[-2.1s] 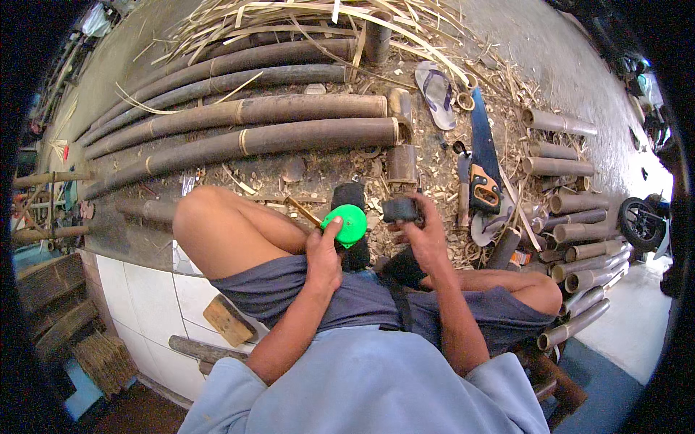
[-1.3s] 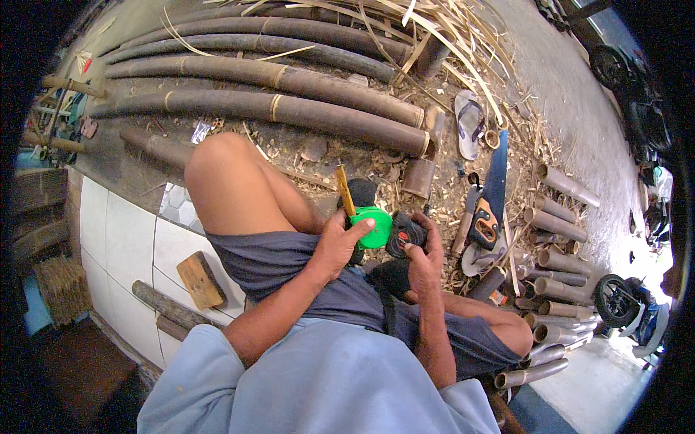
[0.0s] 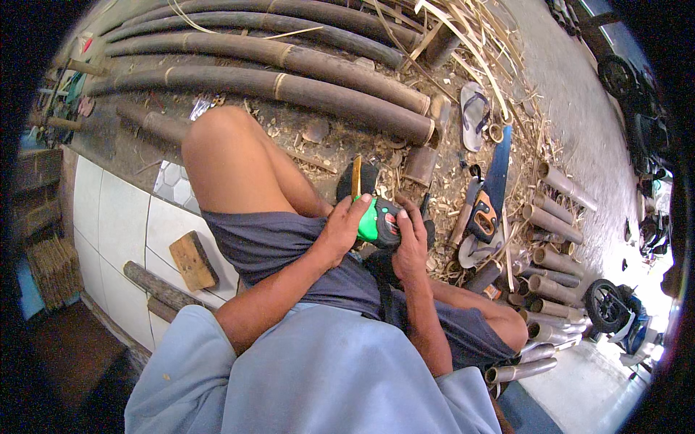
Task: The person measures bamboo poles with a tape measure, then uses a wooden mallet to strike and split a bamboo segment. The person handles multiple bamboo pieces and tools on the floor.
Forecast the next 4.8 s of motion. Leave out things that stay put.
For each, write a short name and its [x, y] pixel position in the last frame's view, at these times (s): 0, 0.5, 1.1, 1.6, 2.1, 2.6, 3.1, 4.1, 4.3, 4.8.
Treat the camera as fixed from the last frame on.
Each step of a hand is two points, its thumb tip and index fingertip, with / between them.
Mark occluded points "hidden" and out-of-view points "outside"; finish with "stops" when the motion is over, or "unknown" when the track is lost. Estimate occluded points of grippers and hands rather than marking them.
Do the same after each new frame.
green tape measure: [371, 220] [373, 218] [385, 214] [382, 210] [378, 215] [377, 220] [376, 216] [378, 227] stops
black rubber tape measure cover: [388, 224] [393, 223] [403, 220] [403, 218] [398, 219] [403, 222] [401, 238] stops
left hand: [367, 194]/[375, 205] [381, 208]/[376, 207] [391, 219]/[388, 199] [387, 211]/[383, 201] [376, 198]/[379, 205] [370, 202]/[375, 210] [367, 199]/[378, 207] [376, 207]/[380, 216] stops
right hand: [402, 212]/[396, 198] [403, 212]/[398, 199] [412, 210]/[404, 198] [415, 207]/[412, 195] [409, 208]/[403, 199] [414, 212]/[411, 204] [405, 255]/[402, 231] [410, 222]/[401, 210] [407, 222]/[400, 210] [406, 221]/[394, 211]

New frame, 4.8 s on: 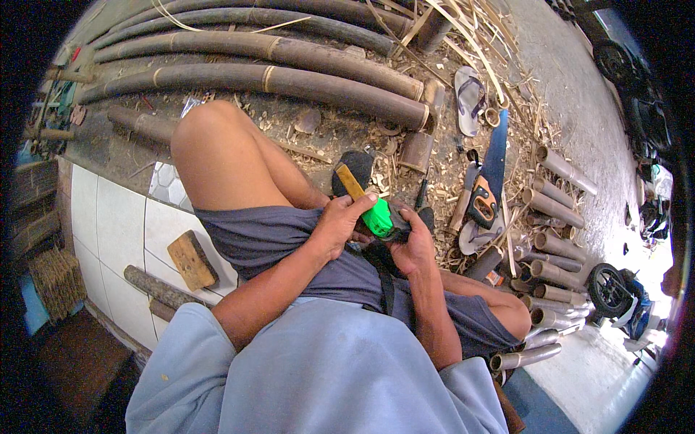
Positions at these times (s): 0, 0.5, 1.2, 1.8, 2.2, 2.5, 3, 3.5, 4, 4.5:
green tape measure: [377, 218] [387, 217] [397, 224] [382, 207] [377, 205] [376, 205] [376, 205] [376, 206] [372, 208] [369, 208]
black rubber tape measure cover: [396, 222] [397, 228] [390, 247] [416, 217] [422, 207] [413, 206] [412, 212] [412, 213] [393, 217] [382, 214]
left hand: [372, 193]/[376, 205] [380, 204]/[384, 196] [394, 228]/[386, 201] [383, 202]/[375, 193] [380, 197]/[370, 194] [380, 198]/[370, 194] [377, 195]/[371, 191] [379, 196]/[372, 189] [377, 195]/[368, 196] [358, 190]/[359, 196]
right hand: [403, 209]/[391, 199] [405, 206]/[390, 194] [405, 224]/[386, 229] [421, 227]/[427, 197] [425, 224]/[436, 201] [408, 232]/[417, 204] [413, 226]/[435, 190] [415, 225]/[433, 189] [407, 212]/[412, 190] [403, 200]/[397, 193]

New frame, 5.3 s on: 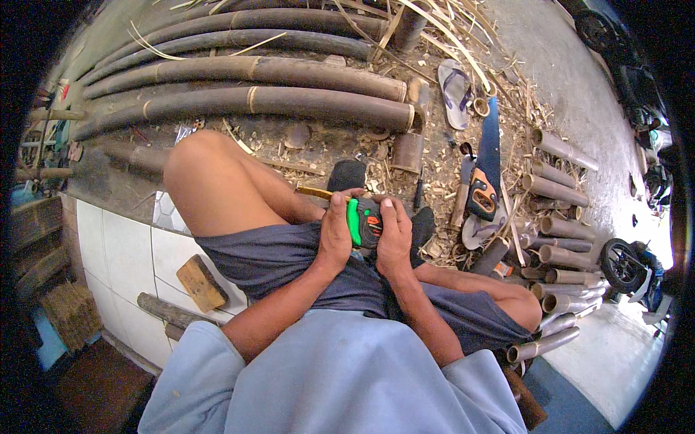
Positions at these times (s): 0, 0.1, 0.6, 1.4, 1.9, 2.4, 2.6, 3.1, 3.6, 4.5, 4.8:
green tape measure: [357, 222] [359, 223] [349, 218] [359, 222] [362, 222] [362, 221] [359, 214] [348, 225] [349, 219] [384, 213] [379, 216]
left hand: [335, 190]/[360, 193] [337, 193]/[360, 189] [332, 193]/[354, 199] [359, 212]/[367, 201] [347, 203]/[371, 189] [363, 212]/[370, 193] [345, 202]/[363, 189] [311, 192]/[358, 204] [332, 188]/[359, 193] [377, 221]/[368, 196] [374, 215]/[368, 201]
right hand: [386, 200]/[372, 201] [386, 199]/[371, 199] [370, 207]/[377, 183] [346, 245]/[372, 193] [349, 242]/[377, 185] [355, 235]/[383, 185] [394, 209]/[399, 192] [359, 238]/[370, 213] [348, 243]/[369, 194] [395, 216]/[386, 197] [379, 221]/[381, 209]

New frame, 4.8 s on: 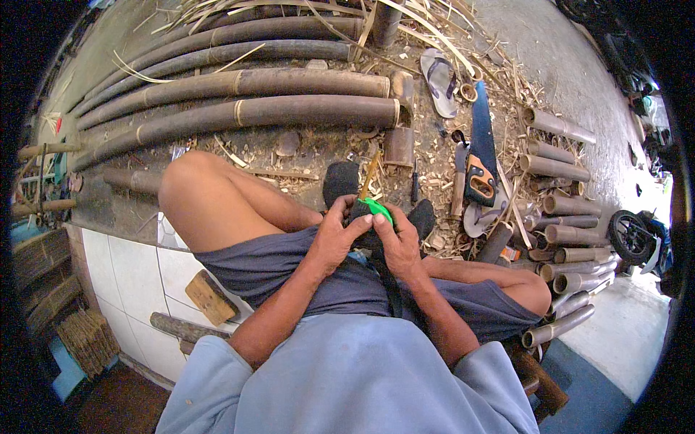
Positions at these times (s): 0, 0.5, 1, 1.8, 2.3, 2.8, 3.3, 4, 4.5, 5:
green tape measure: [375, 214] [359, 207] [369, 213] [362, 218] [417, 224] [400, 180] [414, 183] [427, 187] [405, 167] [376, 168]
black rubber tape measure cover: [366, 222] [359, 220] [364, 224] [355, 228] [406, 228] [400, 184] [411, 188] [423, 191] [402, 174] [375, 176]
left hand: [369, 213]/[362, 200] [357, 201]/[361, 194] [347, 196]/[347, 184] [347, 196]/[359, 189] [174, 111]/[203, 94] [157, 86]/[187, 82] [299, 163]/[308, 157] [353, 132]/[354, 98] [345, 143]/[346, 113] [342, 118]/[343, 131]
right hand: [374, 219]/[376, 206] [375, 205]/[374, 197] [358, 217]/[362, 199] [348, 229]/[358, 196] [404, 231]/[404, 198] [395, 193]/[393, 159] [344, 194]/[344, 160] [424, 179]/[428, 174] [412, 159]/[401, 153] [371, 178]/[378, 151]

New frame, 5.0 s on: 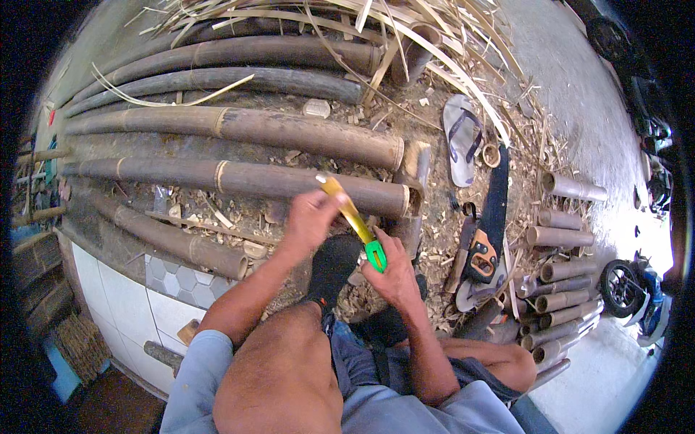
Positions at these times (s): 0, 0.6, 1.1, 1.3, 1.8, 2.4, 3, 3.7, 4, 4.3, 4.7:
green tape measure: [375, 256] [390, 265] [382, 259] [368, 263] [370, 256] [361, 261] [363, 250] [360, 244] [351, 238] [345, 238] [338, 238]
black rubber tape measure cover: [372, 260] [389, 269] [378, 262] [365, 268] [360, 260] [351, 269] [351, 255] [350, 251] [343, 244] [338, 245] [337, 249]
left hand: [342, 195]/[342, 205] [220, 137]/[226, 140] [358, 244]/[355, 233] [364, 253]/[354, 257] [356, 259]/[355, 244] [353, 271]/[354, 254] [356, 257]/[353, 241] [347, 248]/[349, 224] [349, 234]/[346, 219] [352, 241]/[340, 221] [342, 240]/[335, 218]
right hand: [368, 263]/[379, 230] [386, 275]/[393, 240] [372, 269]/[386, 234] [357, 275]/[373, 237] [358, 259]/[366, 241] [356, 254]/[364, 261] [351, 255]/[368, 253] [347, 258]/[370, 250] [339, 256]/[364, 251] [334, 260]/[360, 245] [331, 263]/[352, 248]

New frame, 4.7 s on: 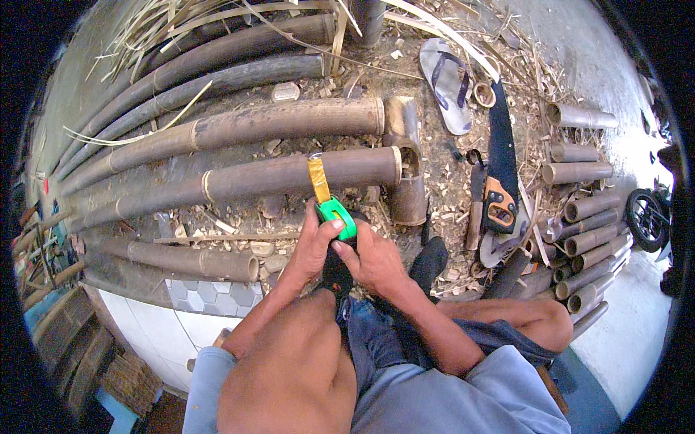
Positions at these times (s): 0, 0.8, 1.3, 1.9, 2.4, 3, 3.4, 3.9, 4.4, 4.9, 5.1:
green tape measure: [337, 219] [326, 225] [330, 230] [332, 226] [328, 236] [327, 233] [340, 248] [340, 259] [407, 263] [354, 247] [345, 241]
black rubber tape measure cover: [338, 230] [338, 231] [345, 236] [346, 233] [344, 240] [343, 237] [345, 254] [336, 265] [407, 267] [354, 252] [345, 246]
left hand: [339, 221]/[330, 198] [336, 216]/[329, 203] [343, 235]/[338, 204] [344, 230]/[336, 215] [339, 244]/[334, 223] [330, 235]/[328, 223] [341, 255]/[336, 247] [323, 233]/[327, 232] [134, 213]/[143, 204] [243, 222]/[250, 229] [291, 226]/[301, 234]
right hand: [334, 246]/[355, 226] [336, 252]/[341, 212] [331, 266]/[350, 208] [337, 257]/[360, 206] [343, 246]/[351, 225] [334, 253]/[350, 213] [337, 264]/[345, 215] [334, 272]/[335, 234] [407, 272]/[399, 241] [357, 262]/[343, 221] [350, 258]/[335, 215]

